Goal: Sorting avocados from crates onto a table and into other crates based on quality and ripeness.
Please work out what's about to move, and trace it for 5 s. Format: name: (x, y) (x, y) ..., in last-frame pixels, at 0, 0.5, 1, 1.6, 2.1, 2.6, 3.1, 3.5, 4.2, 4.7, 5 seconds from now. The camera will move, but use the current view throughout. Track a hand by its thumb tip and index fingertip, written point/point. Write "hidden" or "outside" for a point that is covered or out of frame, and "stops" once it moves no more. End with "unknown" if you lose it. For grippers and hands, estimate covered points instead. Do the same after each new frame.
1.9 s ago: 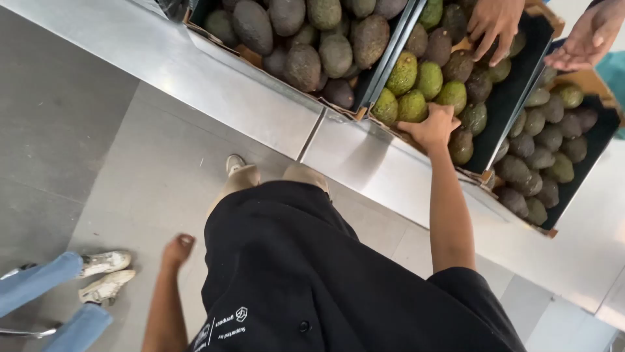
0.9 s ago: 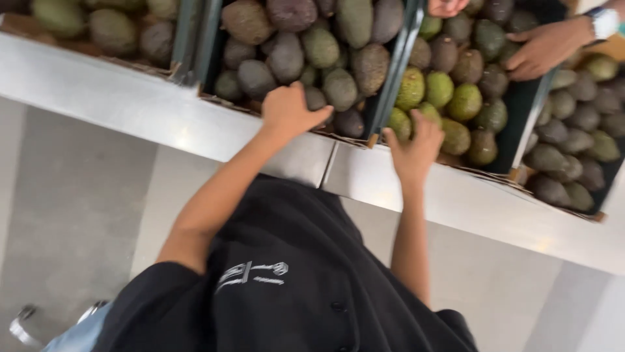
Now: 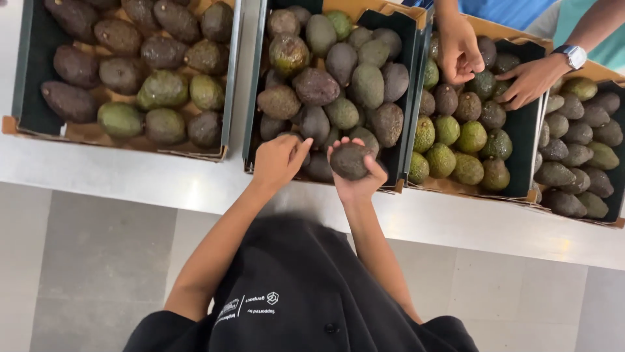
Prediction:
dark brown-purple avocado: (350, 161) (340, 156) (336, 146) stops
dark purple avocado: (315, 86) (315, 86) (315, 86) (315, 86) (318, 81) (338, 75) (305, 78) stops
mottled green-brown avocado: (289, 55) (289, 55) (289, 55) (289, 55) (289, 55) (289, 55) (289, 55) (286, 43) (281, 15) (284, 38) (292, 40)
left hand: (309, 142)/(298, 156) (309, 147)/(299, 149) (296, 117)/(285, 100) (297, 118)/(278, 90) (300, 130)/(280, 99) (297, 128)/(275, 96) (293, 123)/(275, 97) (292, 48)/(269, 30) (261, 2)/(262, 25) (298, 47)/(266, 35) (299, 50)/(268, 27)
right hand: (366, 160)/(357, 141) (367, 146)/(352, 136) (346, 159)/(352, 145) (339, 115)/(355, 102) (303, 87)/(318, 66) (332, 78)/(344, 57) (320, 104)/(330, 90) (336, 143)/(340, 134) stops

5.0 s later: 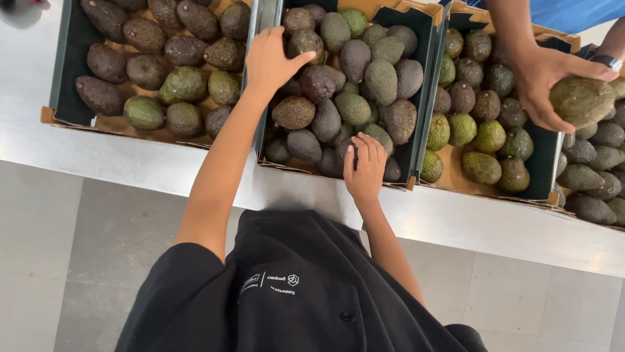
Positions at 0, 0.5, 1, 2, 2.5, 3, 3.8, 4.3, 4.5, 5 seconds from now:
speckled olive-green avocado: (481, 167) (481, 167) (481, 167) (481, 167) (481, 167) (481, 167) (472, 150) (471, 157) (468, 157) (443, 151)
left hand: (311, 57)/(282, 35) (300, 143)/(279, 118) (314, 166)/(288, 137) (298, 149)/(290, 137) (296, 155)/(292, 143) (293, 152)/(289, 146) (288, 156)/(287, 152) stops
right hand: (350, 148)/(354, 139) (350, 146)/(353, 137) (347, 148)/(349, 139) (316, 151)/(325, 143) (337, 148)/(346, 133) (415, 143)/(429, 135) (474, 151)/(481, 143) (507, 155)/(503, 148) (504, 154)/(499, 145) (441, 139)/(443, 145)

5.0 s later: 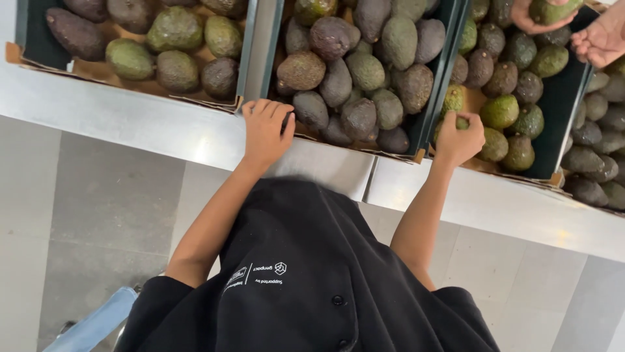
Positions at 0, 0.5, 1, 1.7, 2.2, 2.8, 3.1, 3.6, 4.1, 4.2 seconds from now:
dark purple avocado: (331, 37) (331, 37) (331, 37) (331, 37) (331, 37) (308, 50) (309, 58) (307, 75) stops
speckled olive-green avocado: (459, 125) (457, 118) (480, 135) stops
rough brown avocado: (301, 70) (307, 69) (310, 89) (345, 101) (377, 109) (357, 70) (346, 45) (356, 47) (361, 50) (362, 49)
left hand: (292, 116)/(290, 111) (325, 86)/(304, 44) (296, 69)/(325, 63) (348, 108)/(344, 77) (326, 106)/(323, 72) (313, 66)/(304, 30) (319, 76)/(303, 31) (322, 89)/(302, 46) (293, 65)/(302, 45) (294, 66)/(303, 46)
right hand: (456, 111)/(457, 118) (449, 105)/(456, 108) (350, 102)/(358, 93) (355, 110)/(358, 85) (397, 99)/(375, 90) (338, 81)/(363, 41) (335, 64)/(356, 24) (339, 84)/(371, 45) (344, 83)/(376, 47) (345, 83)/(377, 47)

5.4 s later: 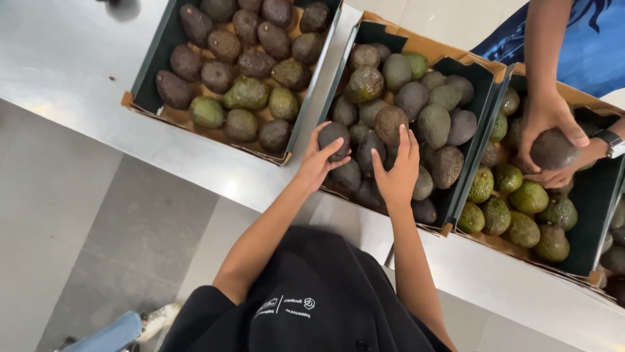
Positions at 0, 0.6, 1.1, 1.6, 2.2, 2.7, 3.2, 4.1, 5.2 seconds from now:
dark purple avocado: (334, 141) (331, 142) (331, 141) (330, 142) (331, 141) (331, 139) (297, 91) (178, 93) (183, 68)
left hand: (339, 142)/(331, 124) (338, 140)/(328, 123) (341, 140)/(327, 124) (339, 141)/(326, 125) (336, 135)/(327, 123) (330, 132)/(327, 122) (309, 99)/(287, 74) (197, 86)/(154, 90) (182, 69)/(160, 63)

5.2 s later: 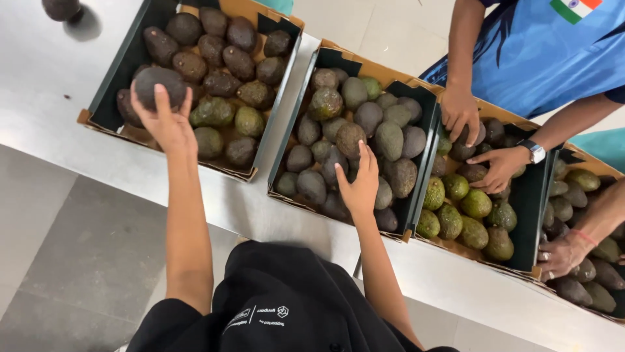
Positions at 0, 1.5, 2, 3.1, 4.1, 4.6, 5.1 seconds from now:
dark purple avocado: (159, 88) (193, 116) (198, 118) stops
left hand: (158, 89)/(136, 82) (196, 110)/(173, 102) (204, 108)/(185, 102) (203, 107)/(184, 103) (203, 106)/(184, 102) (186, 105)/(186, 103) (195, 105)/(186, 102)

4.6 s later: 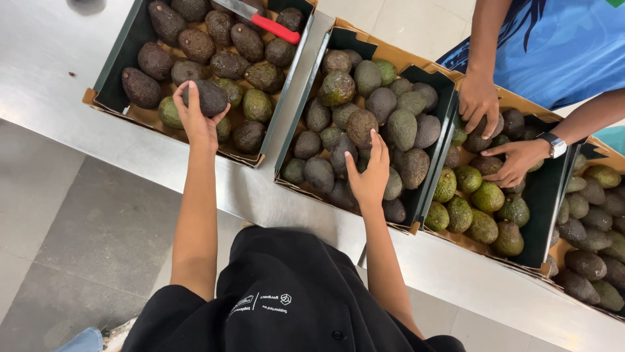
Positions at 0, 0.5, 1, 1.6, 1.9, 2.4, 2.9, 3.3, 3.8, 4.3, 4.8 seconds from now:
left hand: (190, 85)/(189, 83) (199, 85)/(189, 82) (204, 86)/(189, 81) (212, 88)/(188, 80) (208, 92)/(183, 83) (205, 94)/(181, 84) (222, 89)/(195, 78) (229, 91)/(199, 78) (225, 94)/(200, 82) (223, 98)/(193, 84) (218, 98)/(195, 83)
right hand: (347, 153)/(374, 129) (347, 153)/(374, 130) (347, 154)/(374, 130) (348, 153)/(374, 130) (361, 149)/(389, 134) (444, 173)/(457, 187) (362, 157)/(391, 134) (368, 151)/(389, 135) (380, 164)/(396, 157) (372, 171)/(382, 166) (356, 173)/(366, 164)

